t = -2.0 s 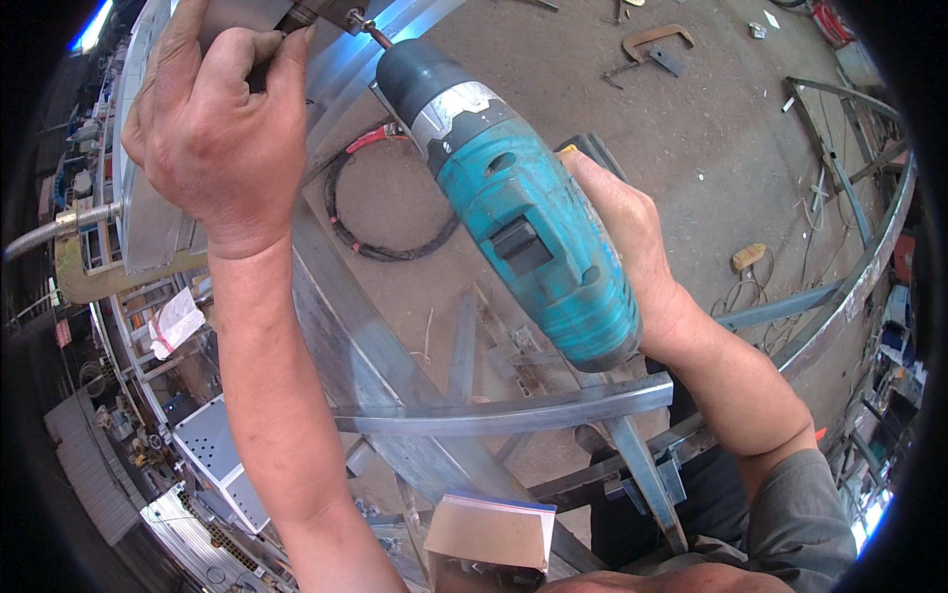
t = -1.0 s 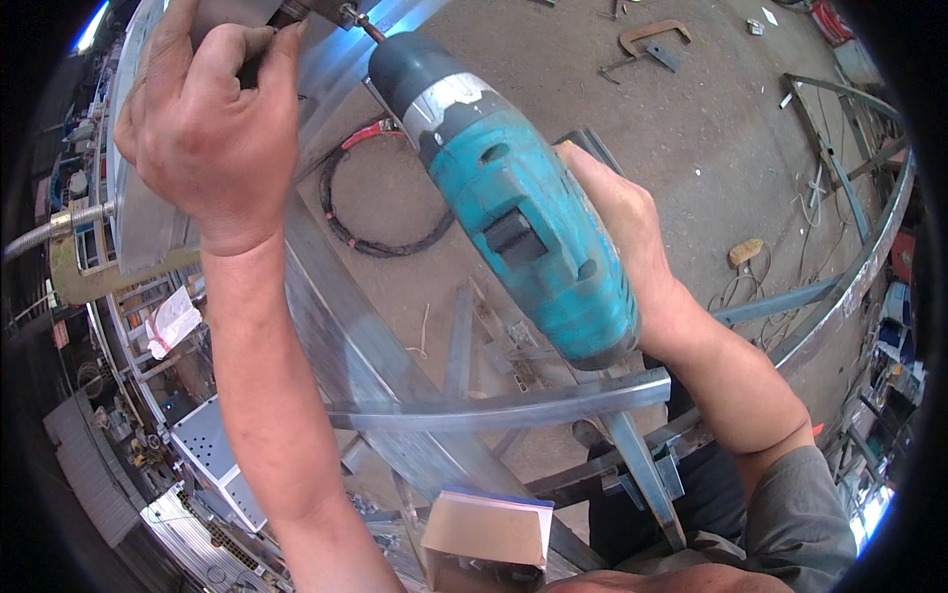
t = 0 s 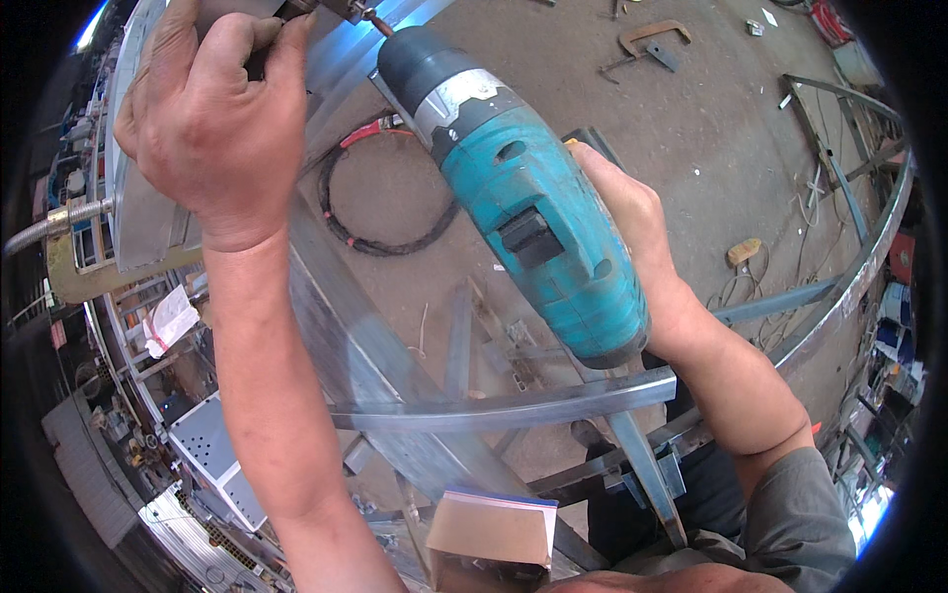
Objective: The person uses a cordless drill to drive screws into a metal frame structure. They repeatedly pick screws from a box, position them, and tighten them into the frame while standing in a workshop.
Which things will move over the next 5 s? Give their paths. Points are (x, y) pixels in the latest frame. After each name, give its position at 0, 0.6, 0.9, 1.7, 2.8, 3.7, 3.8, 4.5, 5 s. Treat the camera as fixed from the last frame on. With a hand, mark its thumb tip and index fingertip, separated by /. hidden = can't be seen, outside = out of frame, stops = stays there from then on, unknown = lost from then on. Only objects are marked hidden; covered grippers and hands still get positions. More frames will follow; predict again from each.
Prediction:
teal cordless drill: (515, 200) (516, 200) (522, 197) (538, 188) (533, 189) stops

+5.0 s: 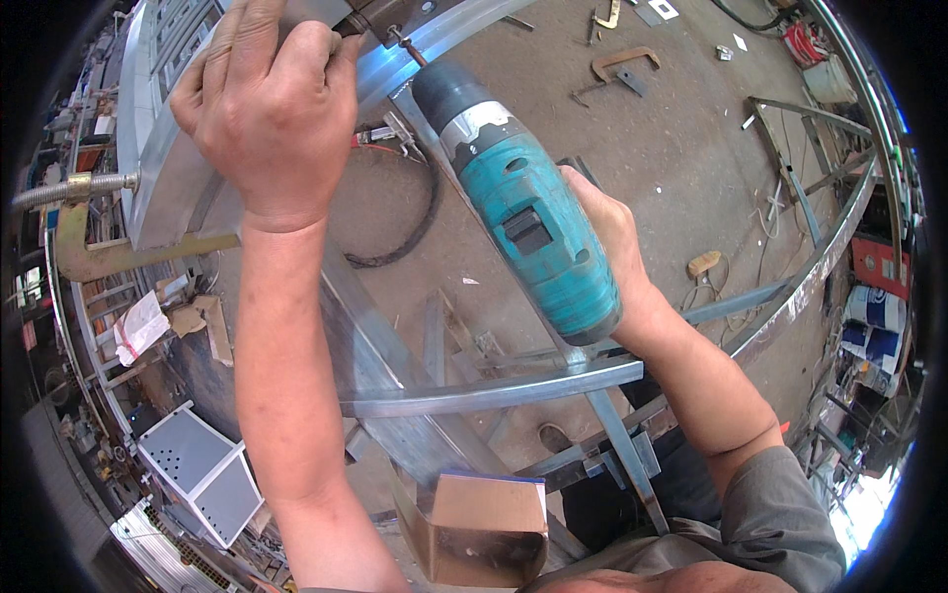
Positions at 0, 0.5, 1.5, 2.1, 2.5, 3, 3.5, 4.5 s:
left hand: (336, 49)/(324, 59) (335, 50)/(323, 57) (325, 62)/(313, 73) (336, 54)/(323, 67) (348, 32)/(331, 46) (333, 55)/(321, 67) (340, 49)/(325, 59) (351, 51)/(332, 54)

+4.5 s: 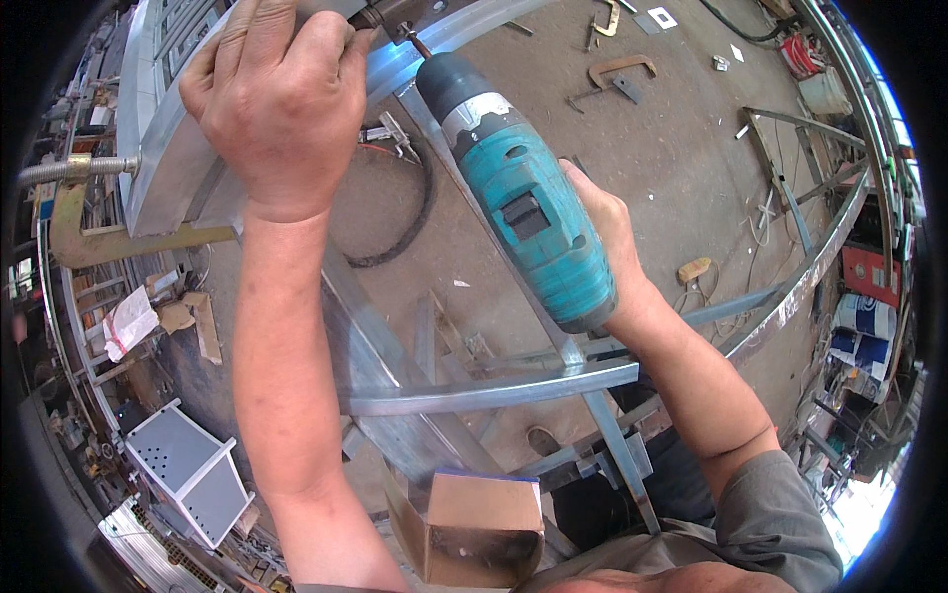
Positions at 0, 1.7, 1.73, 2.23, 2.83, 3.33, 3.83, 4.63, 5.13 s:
teal cordless drill: (518, 194) (500, 195) (500, 195) (502, 193) (489, 188) (537, 199) (614, 189) (637, 182) (727, 279)
left hand: (361, 47)/(345, 47) (342, 34)/(314, 32) (342, 33)/(314, 32) (346, 33)/(316, 33) (376, 27)/(352, 26) (350, 36)/(317, 39) (338, 45)/(311, 32) (450, 538)/(426, 529) (464, 486)/(449, 485)
right hand: (510, 235)/(522, 187) (503, 224)/(512, 153) (502, 224)/(512, 153) (504, 221)/(512, 161) (509, 202)/(518, 153) (561, 210)/(567, 143) (604, 224)/(610, 191) (609, 229)/(610, 209) (690, 330)/(693, 304)

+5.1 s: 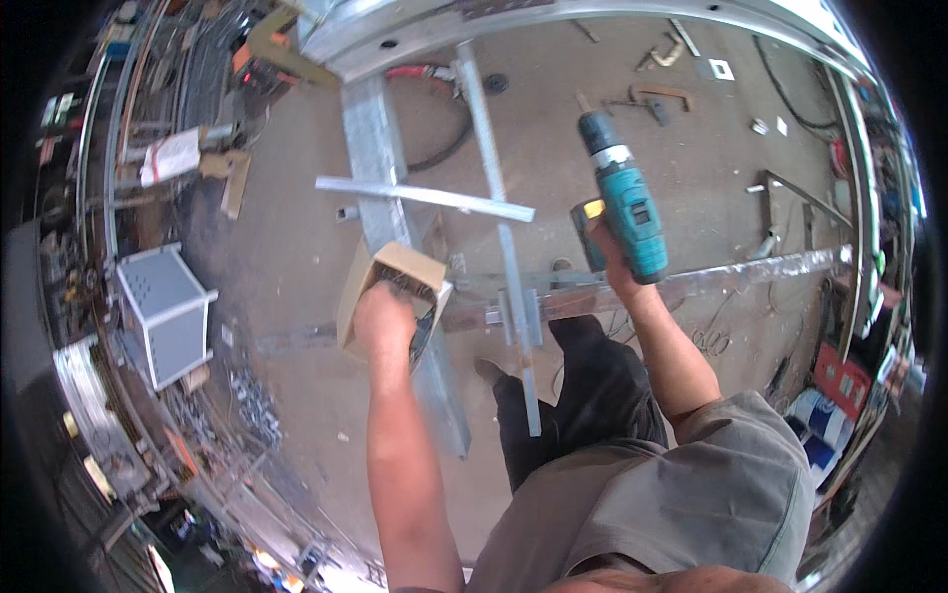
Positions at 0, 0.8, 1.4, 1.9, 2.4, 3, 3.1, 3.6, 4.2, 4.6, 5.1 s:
teal cordless drill: (624, 200) (559, 462) (574, 512) (714, 410) (743, 355) (597, 165) (578, 146) (557, 119) (551, 121) (539, 128) (532, 129)
small metal screw: hidden hidden hidden (607, 379) (669, 270) (523, 45) (518, 32) (514, 14) stops
left hand: (404, 293)/(394, 293) (513, 486)/(517, 476) (458, 504)/(464, 491) (587, 392)/(597, 370) (657, 273)/(663, 269) (520, 47)/(540, 52) (516, 37)/(536, 42) (513, 18)/(530, 23) (510, 16)/(523, 22) stops
right hand: (589, 225)/(595, 208) (532, 495)/(534, 476) (542, 538)/(545, 515) (686, 457)/(689, 436) (716, 406)/(716, 371) (571, 195)/(576, 166) (556, 174)/(562, 150) (536, 134)/(539, 126) (527, 137)/(532, 128) (512, 145)/(517, 125) (512, 142)/(517, 126)

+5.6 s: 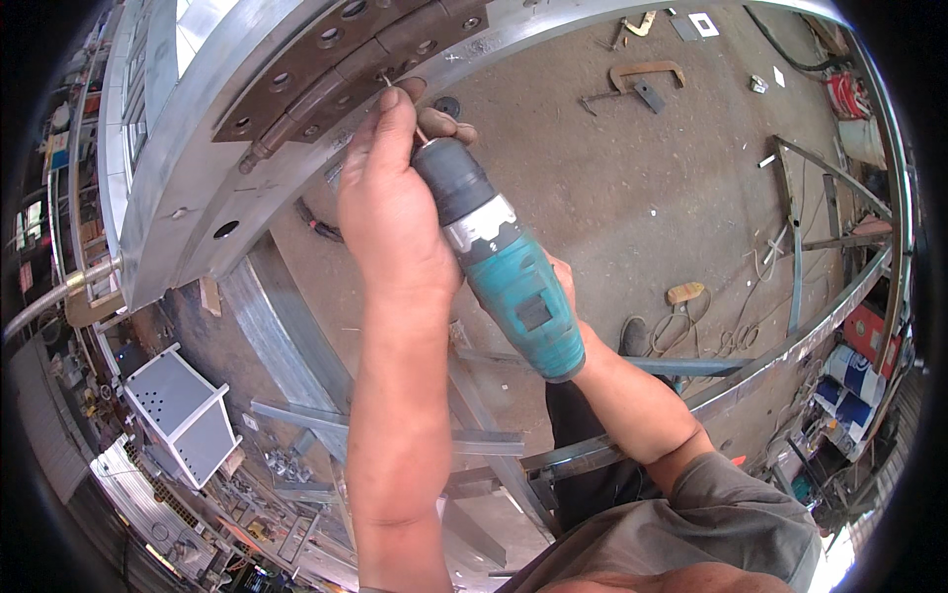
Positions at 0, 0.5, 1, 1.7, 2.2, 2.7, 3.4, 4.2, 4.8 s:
left hand: (387, 93)/(420, 96) (383, 96)/(422, 95) (383, 100)/(414, 101) (380, 95)/(412, 98) (383, 92)/(421, 94) (379, 99)/(428, 93) (357, 115)/(454, 108) (506, 241)/(527, 234) (506, 242)/(523, 238)

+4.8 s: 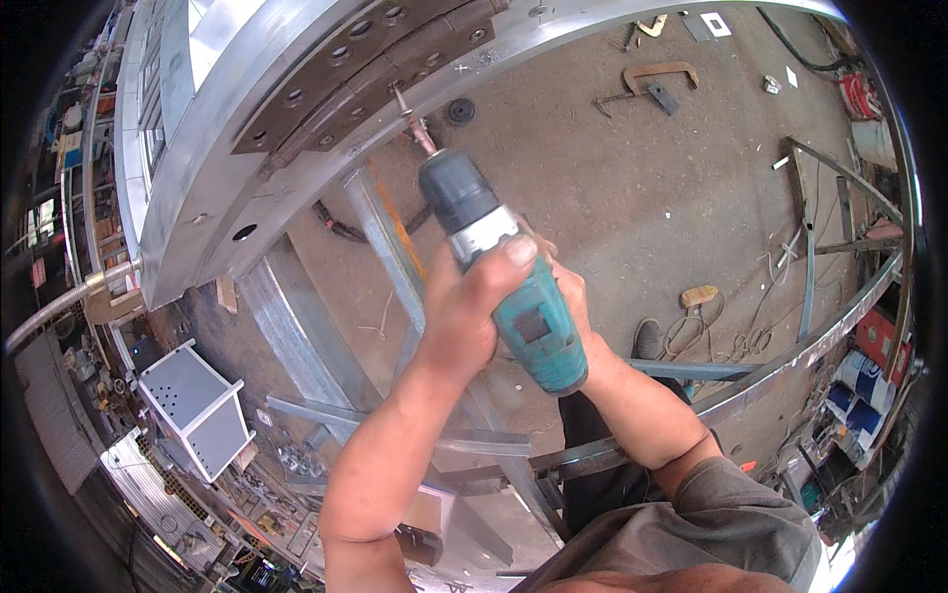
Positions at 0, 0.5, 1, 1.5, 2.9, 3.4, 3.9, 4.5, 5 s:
teal cordless drill: (507, 274) (506, 277) (508, 279) (518, 275) stops
left hand: (518, 250)/(535, 244) (524, 243)/(538, 247) (528, 254)/(536, 252) (537, 241)/(549, 249) (535, 233)/(558, 242) (533, 233)/(555, 240) (531, 231)/(554, 240) (536, 231)/(557, 241) (527, 229)/(545, 224)
right hand: (486, 308)/(498, 251) (485, 314)/(494, 260) (483, 313)/(492, 264) (495, 318)/(506, 269) (505, 311)/(515, 275) (501, 321)/(510, 260) (502, 318)/(509, 270) (502, 312)/(512, 279) (504, 313)/(509, 265)

